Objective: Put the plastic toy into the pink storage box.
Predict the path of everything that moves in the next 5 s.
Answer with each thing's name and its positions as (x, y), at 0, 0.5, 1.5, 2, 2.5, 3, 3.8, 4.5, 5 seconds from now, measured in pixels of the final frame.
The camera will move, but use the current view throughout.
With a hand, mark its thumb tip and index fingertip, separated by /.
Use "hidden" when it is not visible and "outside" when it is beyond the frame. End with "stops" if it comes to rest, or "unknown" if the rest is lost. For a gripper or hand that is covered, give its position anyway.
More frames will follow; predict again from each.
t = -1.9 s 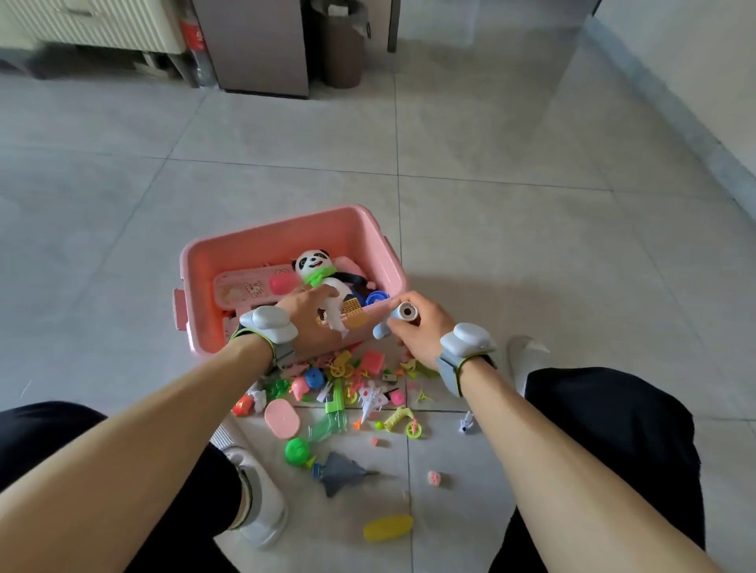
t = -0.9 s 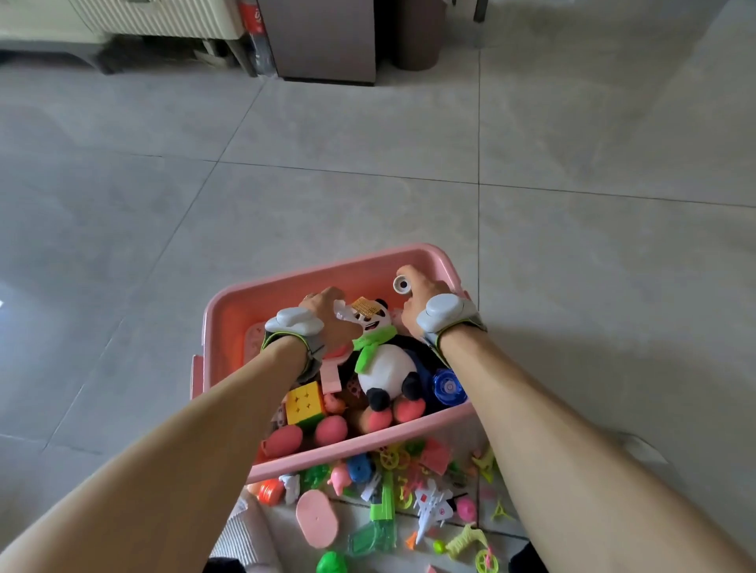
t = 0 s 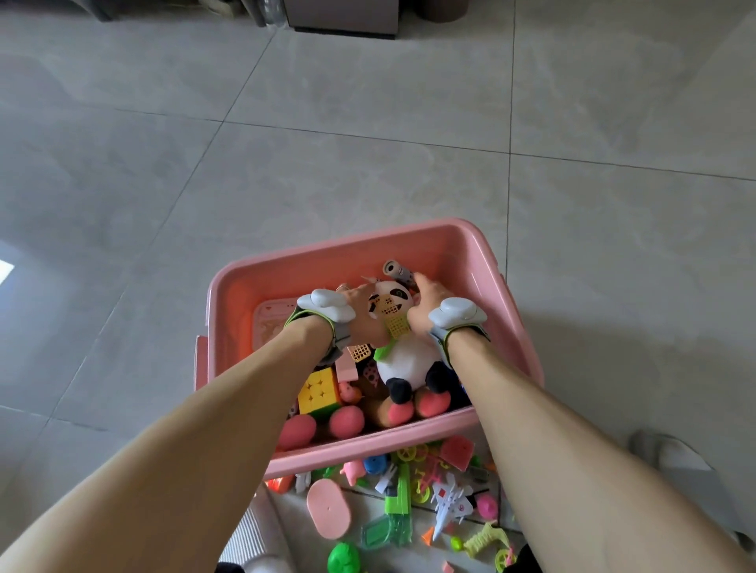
white toy satellite with yellow mesh panels: (380, 330) (370, 324) (454, 365) (471, 374) (466, 368) stops
light blue tube toy: (398, 273) (378, 279) stops
small white toy figure: outside outside outside outside outside outside (570, 557) (548, 553) (532, 550)
pale yellow-green bent plastic toy: (486, 538) (486, 538) (486, 538) (486, 538) (486, 538) (486, 538) (493, 545) (502, 567) outside
left hand: (378, 329)/(372, 283) (370, 328)/(373, 291) (474, 406)/(450, 347) (468, 399)/(476, 384) (521, 562)/(523, 555) outside outside/(501, 544) outside outside/(505, 571)
right hand: (415, 307)/(412, 277) (393, 317)/(383, 278) (505, 361)/(485, 340) (585, 444)/(557, 410) outside/(581, 556) outside outside outside/(555, 559) outside

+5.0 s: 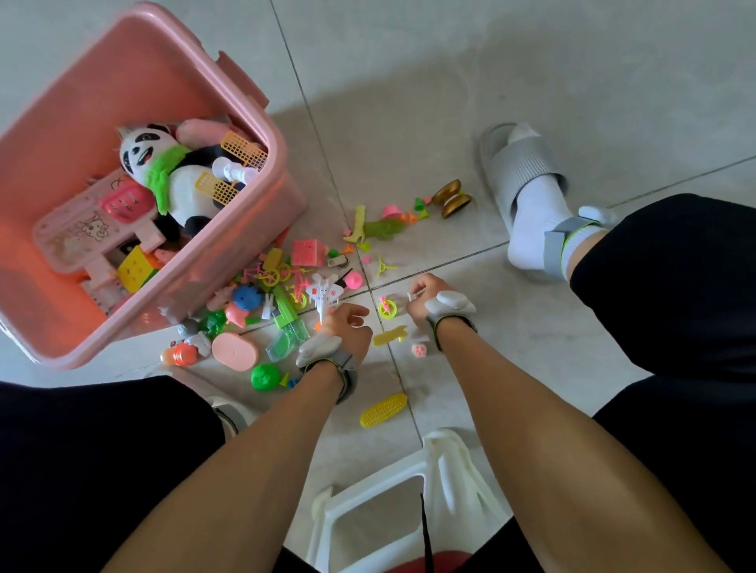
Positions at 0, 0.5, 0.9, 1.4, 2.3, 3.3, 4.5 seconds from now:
small white toy figure: (415, 294) (430, 313) (432, 316) (390, 291) (206, 235) hidden hidden
pale yellow-green bent plastic toy: (390, 336) (401, 327) (406, 338) (367, 313) (78, 293) hidden hidden
left hand: (364, 331)/(369, 314) (389, 336)/(390, 316) (385, 332)/(389, 319) (373, 320)/(357, 317) (96, 302)/(120, 292) (298, 383)/(296, 380) (392, 404)/(374, 415)
right hand: (416, 303)/(412, 295) (414, 322)/(424, 308) (425, 326)/(425, 311) (377, 320)/(379, 300) (151, 292)/(165, 260) (340, 371)/(339, 352) (438, 392)/(431, 371)

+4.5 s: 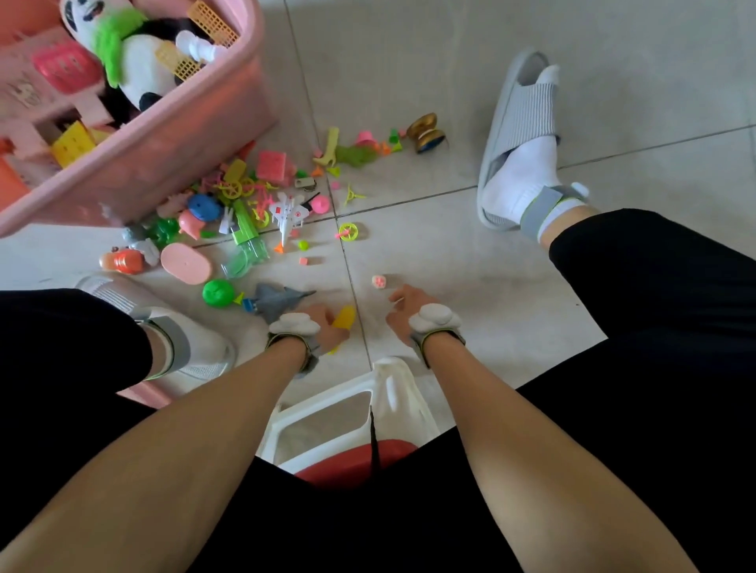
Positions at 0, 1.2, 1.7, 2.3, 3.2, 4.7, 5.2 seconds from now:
yellow toy corn cob: (343, 323) (317, 316) (315, 316) (311, 317) (308, 319) (30, 177) (47, 121)
small pink patterned ball toy: (379, 281) (352, 287) (342, 292) (336, 294) (338, 294) hidden hidden
left hand: (348, 325)/(329, 333) (323, 309)/(311, 317) (322, 314)/(310, 319) (317, 313)/(306, 326) (314, 314)/(303, 329) (30, 166)/(33, 181) (26, 94)/(48, 140)
right hand: (393, 315)/(388, 298) (363, 298)/(357, 290) (350, 300)/(347, 292) (347, 295)/(342, 288) (346, 303)/(342, 295) (55, 138)/(64, 143) (74, 79)/(88, 84)

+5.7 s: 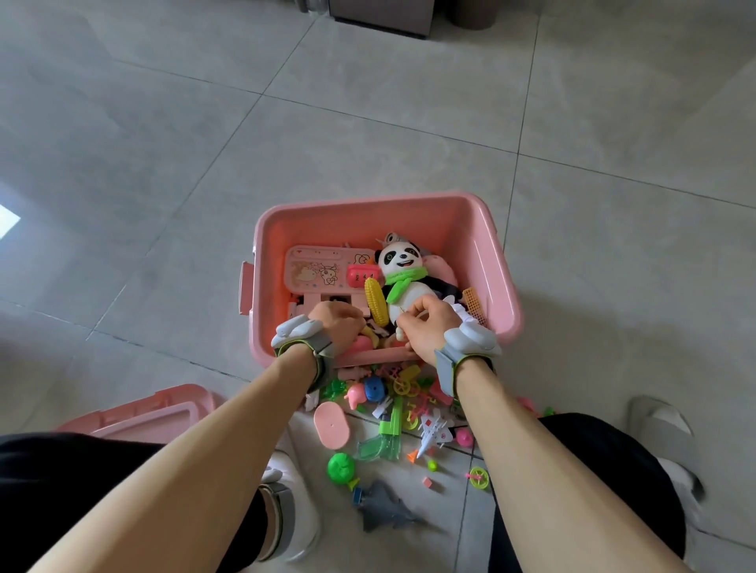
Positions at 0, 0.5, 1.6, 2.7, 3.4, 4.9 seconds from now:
yellow toy corn cob: (376, 301) (379, 321) hidden (378, 317) stops
round green plastic toy: (341, 468) (341, 468) (341, 468) (341, 468) (341, 468) (351, 488)
left hand: (359, 320)/(366, 318) (367, 318)/(383, 293) (373, 320)/(376, 315) (359, 294)/(363, 291) (374, 422)/(378, 413) (361, 502)/(352, 472)
right hand: (399, 320)/(405, 323) (412, 305)/(413, 308) (400, 305)/(406, 310) (404, 314)/(401, 300) (414, 427)/(409, 417) (401, 514)/(400, 489)

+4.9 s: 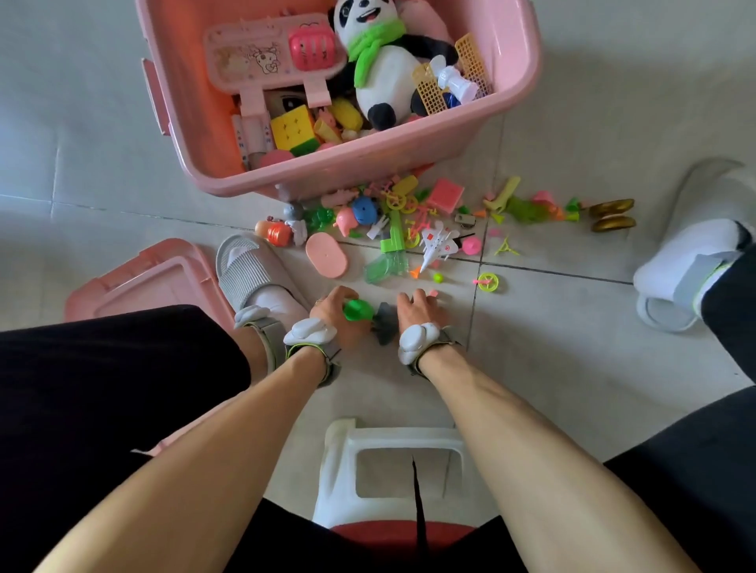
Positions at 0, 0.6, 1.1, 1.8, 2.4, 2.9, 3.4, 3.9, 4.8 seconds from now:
round green plastic toy: (357, 311) (363, 289) (360, 246) (262, 189) (278, 142) (307, 120) (322, 146) (308, 123) hidden
grey toy fighter jet: (386, 321) (417, 286) (419, 229) (355, 148) (335, 94) stops
left hand: (366, 320)/(355, 297) (372, 299)/(359, 278) (369, 270)/(357, 237) (268, 169)/(273, 160) (292, 94)/(284, 119) (311, 88)/(306, 100) (330, 113)/(329, 125) (333, 106)/(328, 108) (327, 94)/(314, 114)
right hand: (409, 326)/(407, 306) (426, 310)/(419, 307) (427, 268)/(423, 264) (346, 148)/(366, 145) (356, 73)/(367, 92) (381, 68)/(382, 85) (376, 81)/(375, 98) (365, 78)/(372, 98) (370, 88)/(372, 103)

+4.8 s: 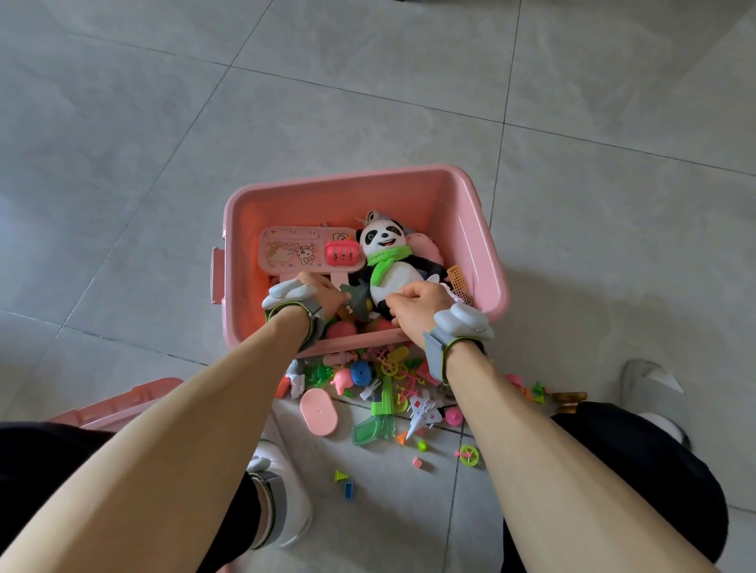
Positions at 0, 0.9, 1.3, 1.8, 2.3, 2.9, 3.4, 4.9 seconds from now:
round green plastic toy: hidden (343, 321) (364, 316) stops
small blue plastic piece: (348, 490) (348, 490) (348, 490) (348, 490) hidden hidden hidden (323, 349)
small lime green cone piece: (340, 476) (340, 476) (340, 476) (340, 476) hidden hidden hidden (311, 348)
tiny pink cube: (417, 463) (417, 463) (417, 463) (417, 463) (417, 463) (417, 463) (418, 461) (389, 324)
left hand: (351, 289)/(337, 299) (359, 288)/(341, 305) (345, 295)/(349, 304) (367, 398)/(375, 404) (372, 492)/(371, 483) (371, 483)/(376, 477) (391, 469)/(393, 464) (329, 343)/(324, 337)
right hand: (389, 298)/(388, 306) (397, 300)/(395, 300) (402, 306)/(398, 305) (389, 411)/(391, 399) (422, 495)/(419, 480) (454, 505)/(451, 492) (426, 458)/(421, 432) (386, 347)/(389, 338)

